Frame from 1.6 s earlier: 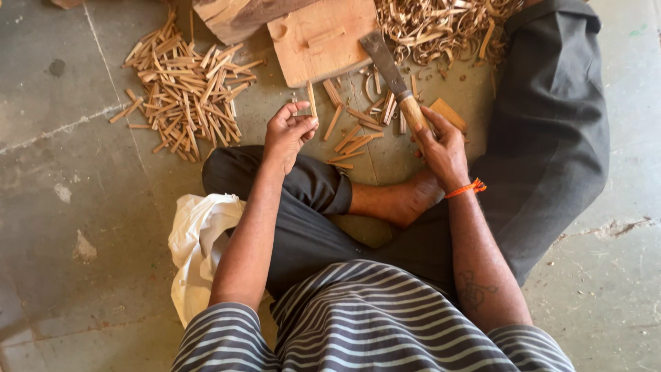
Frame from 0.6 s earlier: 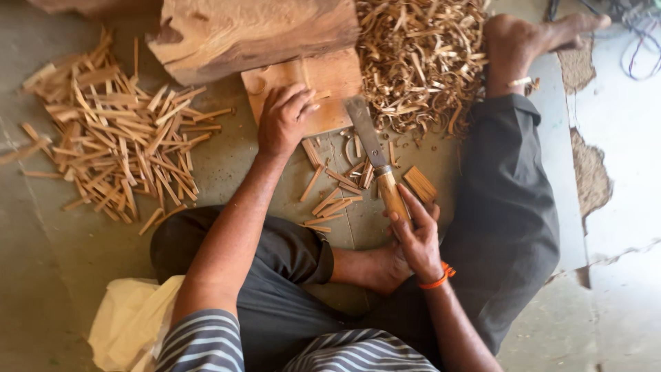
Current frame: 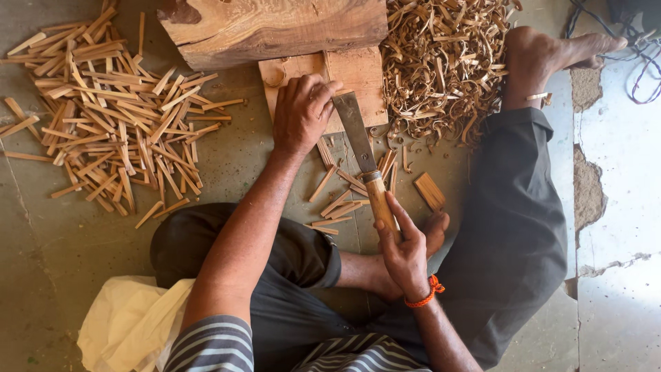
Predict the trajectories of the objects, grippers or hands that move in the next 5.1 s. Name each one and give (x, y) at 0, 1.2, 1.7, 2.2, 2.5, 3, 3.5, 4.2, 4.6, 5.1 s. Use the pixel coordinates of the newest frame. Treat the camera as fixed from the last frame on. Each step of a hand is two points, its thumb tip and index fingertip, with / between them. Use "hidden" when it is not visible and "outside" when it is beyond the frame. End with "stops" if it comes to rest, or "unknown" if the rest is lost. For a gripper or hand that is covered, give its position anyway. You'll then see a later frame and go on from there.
wide chisel with wooden handle: (369, 168) (383, 170) (372, 174) (372, 176) (361, 146) (348, 130) (383, 166) (371, 171) (352, 139) (381, 168)
left hand: (331, 104)/(336, 82) (338, 109)/(332, 91) (334, 104)/(338, 101) (335, 106)/(336, 90) (335, 107)/(342, 97) (333, 105)/(339, 91) (338, 105)/(331, 90) (332, 103)/(332, 87) (332, 104)/(333, 97) (340, 106)/(330, 80)
right hand: (379, 225)/(389, 197) (393, 221)/(402, 195) (387, 230)/(395, 203) (386, 229)/(394, 203) (370, 195)/(379, 169) (362, 177)/(369, 154) (396, 220)/(404, 192) (383, 223)/(392, 194) (359, 184)/(370, 159) (388, 223)/(397, 197)

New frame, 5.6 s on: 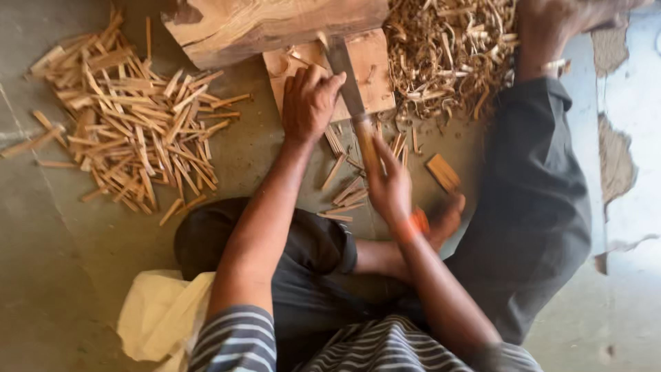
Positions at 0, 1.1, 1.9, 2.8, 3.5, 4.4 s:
wide chisel with wooden handle: (358, 114) (379, 150) (351, 123) (391, 165) (402, 160) (398, 168)
thin wooden stick: hidden (328, 64) hidden (211, 81) hidden hidden
left hand: (339, 96)/(342, 92) (342, 94)/(336, 77) (331, 94)/(338, 86) (238, 100)/(227, 85) (363, 103)/(352, 110) (339, 78)/(337, 78)
right hand: (371, 159)/(377, 135) (388, 204)/(399, 173) (362, 164)/(368, 139) (400, 210)/(405, 187) (430, 201)/(425, 186) (419, 209)/(414, 190)

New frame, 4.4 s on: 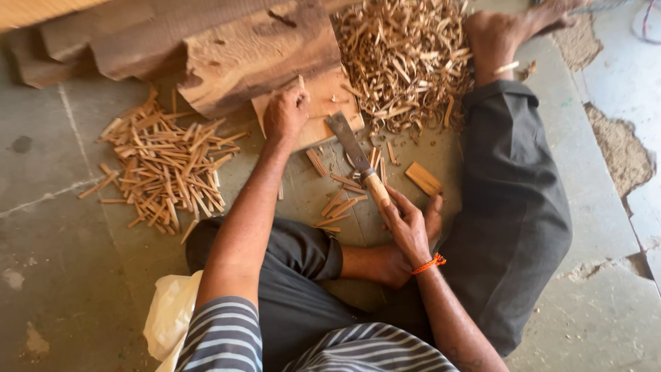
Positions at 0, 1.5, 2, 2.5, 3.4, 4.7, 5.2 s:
wide chisel with wooden handle: (364, 167) (350, 129) (345, 159) (322, 129) (340, 161) (355, 124) (328, 138)
left hand: (306, 100)/(304, 100) (309, 114)/(304, 99) (309, 113)/(303, 96) (307, 119)/(312, 104) (306, 111)/(309, 106) (313, 111)/(307, 105) (307, 114)/(307, 101)
right hand: (385, 202)/(385, 187) (355, 177)/(362, 156) (361, 203)/(367, 180) (333, 161)/(339, 142) (355, 204)/(360, 179) (361, 167)/(368, 146) (341, 171)/(346, 150)

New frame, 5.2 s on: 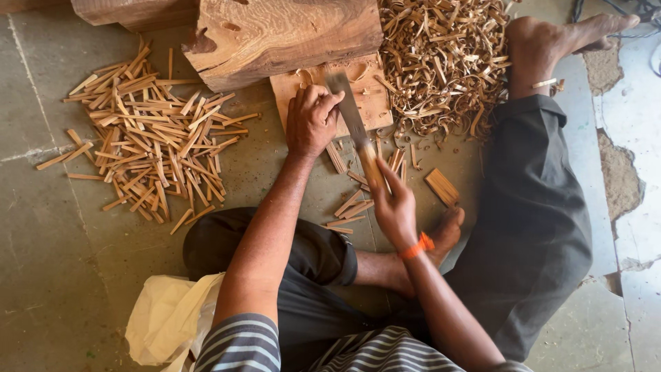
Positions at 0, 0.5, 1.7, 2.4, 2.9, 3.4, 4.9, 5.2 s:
wide chisel with wooden handle: (360, 141) (349, 129) (425, 140) (473, 152) (465, 147) (472, 167) (414, 186) (416, 179)
thin wooden stick: (326, 81) hidden (209, 86) hidden hidden hidden hidden hidden
thin wooden stick: hidden hidden hidden hidden (366, 155) (344, 164) (345, 142) (336, 92)
left hand: (337, 109)/(340, 94) (331, 111)/(334, 95) (217, 113)/(195, 99) (378, 79)/(376, 80) (365, 166)/(362, 152) (346, 172)/(341, 159) (353, 137)/(350, 127) (340, 109)/(340, 104)
right hand: (373, 179)/(379, 156) (359, 179)/(366, 154) (429, 191)/(439, 167) (462, 204)/(471, 180) (458, 196)/(466, 172) (466, 214)/(472, 187) (427, 229)/(433, 204) (430, 223)/(435, 198)

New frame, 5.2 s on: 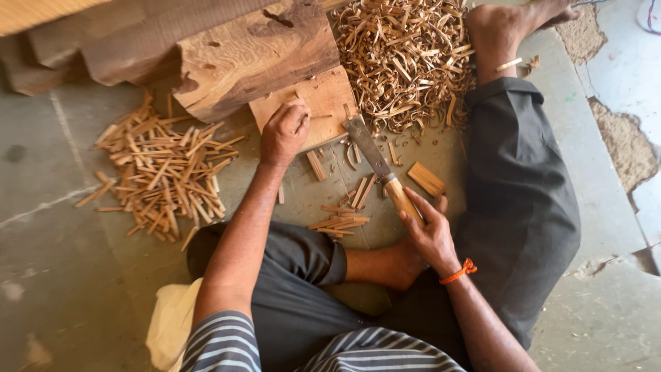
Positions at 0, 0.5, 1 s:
wide chisel with wooden handle: (385, 173) (375, 167) (333, 153)
left hand: (307, 115)/(304, 110) (315, 120)/(308, 101) (314, 127)/(318, 120)
right hand: (401, 214)/(407, 189) (391, 211)/(399, 187) (349, 188)/(354, 163)

